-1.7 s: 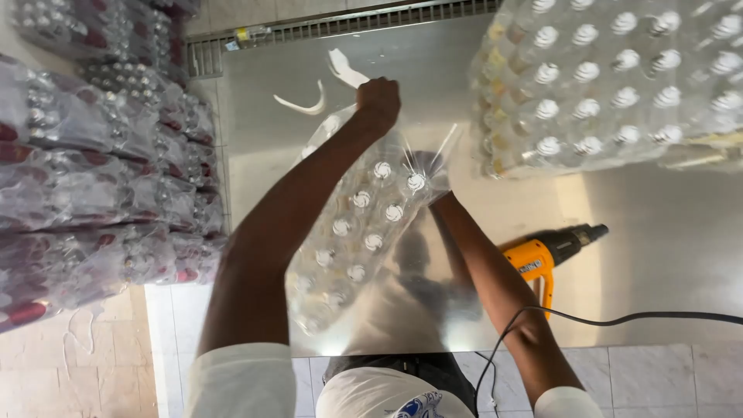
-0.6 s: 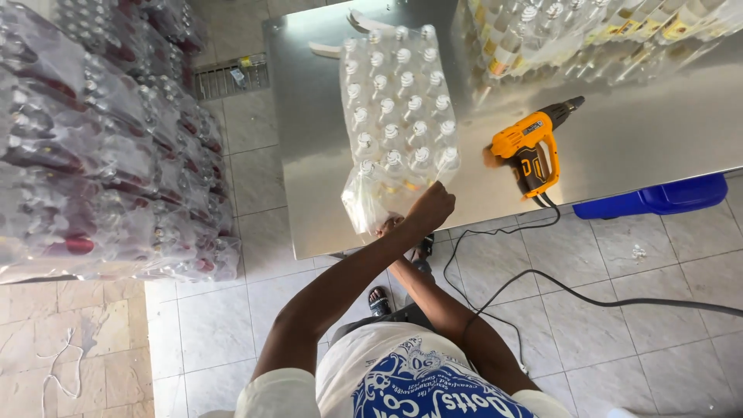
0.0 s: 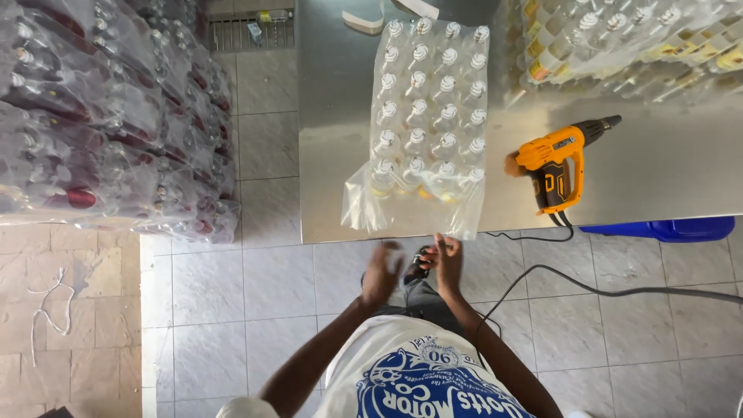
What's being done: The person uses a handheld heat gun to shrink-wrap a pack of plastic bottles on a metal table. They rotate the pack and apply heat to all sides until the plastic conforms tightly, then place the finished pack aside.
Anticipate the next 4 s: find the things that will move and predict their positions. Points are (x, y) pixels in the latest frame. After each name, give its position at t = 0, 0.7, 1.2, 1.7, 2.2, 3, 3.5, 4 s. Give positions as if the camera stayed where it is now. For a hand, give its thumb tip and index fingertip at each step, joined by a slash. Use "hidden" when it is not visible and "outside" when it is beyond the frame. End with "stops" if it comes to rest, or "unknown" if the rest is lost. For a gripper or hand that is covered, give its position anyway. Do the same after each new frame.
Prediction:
orange corded heat gun: (557, 153) (557, 153) (557, 153) (557, 153) (557, 153) (557, 153) (557, 153) (541, 154)
left hand: (404, 255)/(398, 248) (361, 250)/(363, 256) (403, 241)/(399, 239) (392, 256)/(376, 242) (354, 276)/(353, 267) (364, 254)/(368, 231) (372, 258)/(376, 243) (373, 253)/(377, 241)
right hand: (439, 233)/(445, 237) (470, 247)/(465, 254) (445, 229)/(446, 242) (403, 250)/(413, 227) (360, 240)/(373, 246) (432, 260)/(450, 252) (492, 243)/(489, 230) (529, 184)/(540, 171)

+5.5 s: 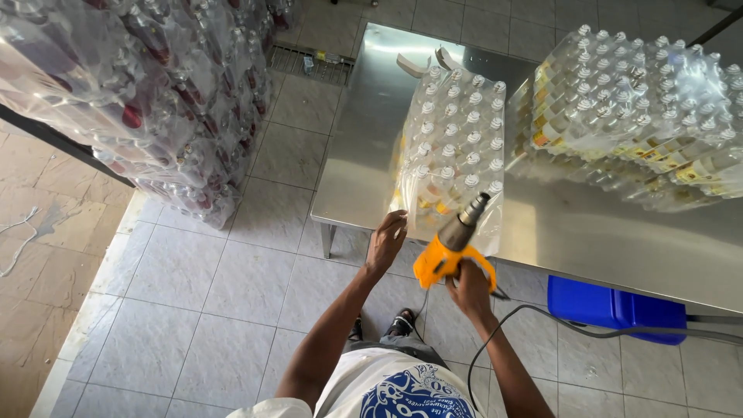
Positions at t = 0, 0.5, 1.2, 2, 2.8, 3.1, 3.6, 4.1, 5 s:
orange corded heat gun: (448, 250) (475, 273) (519, 267) (611, 268) (473, 254) (450, 258) (437, 269) (443, 270) (561, 266)
left hand: (406, 227)/(409, 222) (415, 222)/(417, 224) (427, 216)/(429, 206) (443, 216)/(451, 194) (442, 226)/(444, 199) (459, 233)/(437, 206) (464, 229)/(447, 204) (414, 279)/(416, 264) (496, 250)/(465, 231)
right hand: (446, 271)/(453, 263) (481, 311)/(488, 298) (525, 294)/(528, 288) (600, 301)/(598, 299) (480, 300)/(481, 269) (456, 307)/(464, 273) (441, 318)/(451, 284) (448, 311)/(456, 287) (550, 297)/(551, 295)

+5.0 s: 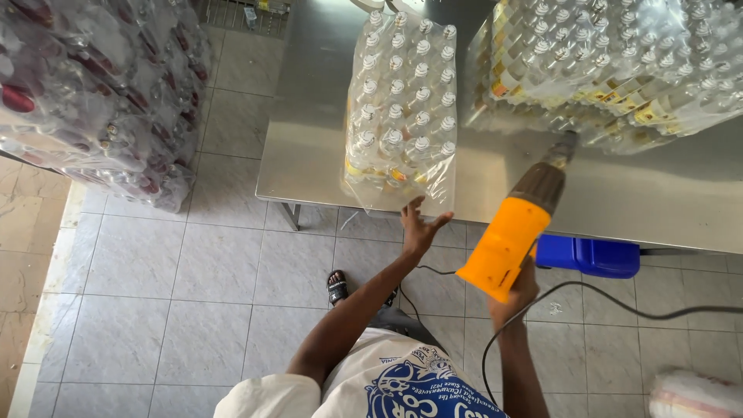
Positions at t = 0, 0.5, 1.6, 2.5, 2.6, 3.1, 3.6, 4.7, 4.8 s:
orange corded heat gun: (517, 230) (510, 224) (536, 197) (504, 152) (528, 150) (636, 175) (556, 232) (510, 237) (507, 235)
left hand: (453, 217)/(424, 198) (425, 197)/(422, 202) (425, 188)/(427, 181) (416, 180)/(412, 175) (414, 177)/(409, 175) (411, 166)/(404, 178) (391, 218)/(388, 217) (388, 204)/(378, 213) (395, 205)/(390, 207)
right hand: (507, 262)/(508, 259) (529, 257)/(514, 244) (538, 232)/(544, 243) (508, 182)/(548, 199) (531, 181)/(561, 202) (621, 211)/(622, 212) (548, 255)/(547, 267) (507, 267)/(514, 279) (502, 266)/(511, 282)

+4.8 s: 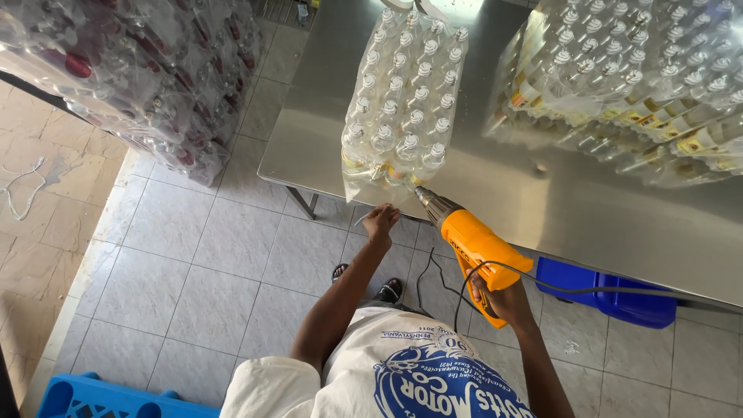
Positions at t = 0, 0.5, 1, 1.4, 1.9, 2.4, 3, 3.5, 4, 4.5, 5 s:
orange corded heat gun: (477, 244) (507, 249) (520, 260) (495, 255) (468, 252) (395, 200) (484, 239) (462, 254) (454, 267) (459, 254) (422, 257)
left hand: (391, 203)/(388, 204) (393, 171)/(394, 173) (390, 200)/(388, 183) (355, 179)/(361, 186) (354, 182)/(350, 182) (348, 178)/(343, 178) (338, 154)/(333, 156) (342, 190)/(342, 181) (383, 198)/(393, 186) (344, 240)/(348, 232) (329, 241)/(338, 235)
right hand: (466, 275)/(473, 292) (495, 276)/(497, 292) (507, 284)/(505, 289) (489, 285)/(490, 283) (466, 283)/(470, 289) (391, 228)/(410, 249) (469, 271)/(473, 281) (446, 282)/(451, 280) (447, 298)/(451, 287) (446, 286)/(451, 271) (412, 286)/(420, 269)

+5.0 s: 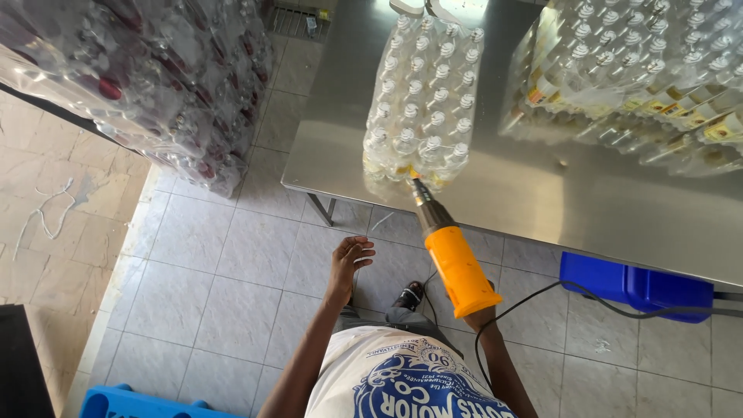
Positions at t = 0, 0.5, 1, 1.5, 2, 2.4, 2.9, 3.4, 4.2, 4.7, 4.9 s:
orange corded heat gun: (453, 258) (402, 255) (378, 255) (357, 241) (325, 226) (379, 246) (391, 263) (454, 293) (431, 268) (531, 244) (559, 235)
left hand: (360, 246)/(367, 240) (294, 247)/(303, 242) (306, 249)/(315, 245) (295, 250)/(303, 245) (290, 257)/(298, 252) (282, 256)/(291, 252) (310, 246)/(319, 243) (386, 207)/(396, 204) (324, 242)/(320, 234) (347, 175)/(345, 167) (356, 155)/(351, 147)
right hand: (445, 287)/(451, 270) (393, 290)/(398, 273) (369, 291)/(381, 262) (357, 274)/(361, 251) (325, 258)/(338, 235) (373, 275)/(387, 260) (388, 291)/(404, 272) (443, 327)/(464, 308) (430, 300)/(446, 274) (514, 266)/(508, 260) (549, 256)/(532, 270)

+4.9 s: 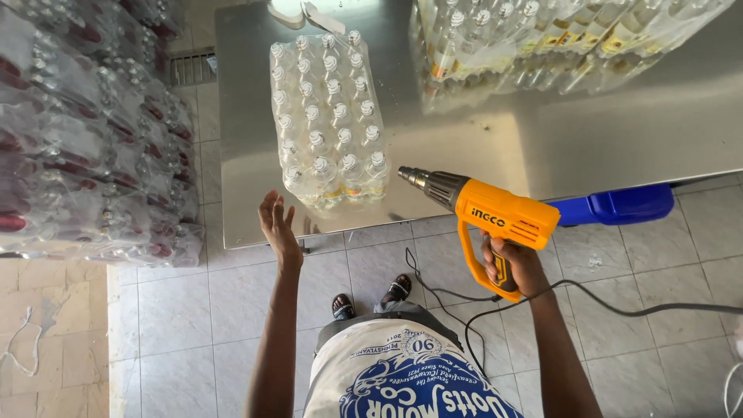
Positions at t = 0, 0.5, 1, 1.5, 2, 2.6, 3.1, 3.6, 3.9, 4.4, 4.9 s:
orange corded heat gun: (493, 211) (503, 212) (468, 233) (341, 261) (303, 285) (298, 284) (243, 266) (236, 257) (215, 235) (195, 215) (197, 85)
left hand: (278, 201)/(273, 192) (289, 204)/(283, 192) (277, 218)/(269, 207) (230, 288)/(229, 275) (212, 297)/(215, 284) (218, 304)/(222, 291) (212, 317)/(220, 305) (206, 319)/(214, 308) (207, 318)/(216, 307) (201, 310)/(212, 300) (219, 297)/(229, 290)
right hand: (492, 235)/(482, 253) (501, 240)/(499, 265) (463, 268)/(467, 282) (333, 299)/(343, 321) (293, 319)/(305, 345) (298, 315)/(306, 321) (249, 307)/(264, 268) (245, 298)/(256, 262) (224, 272)/(233, 239) (206, 252)/(216, 217) (206, 129)/(215, 105)

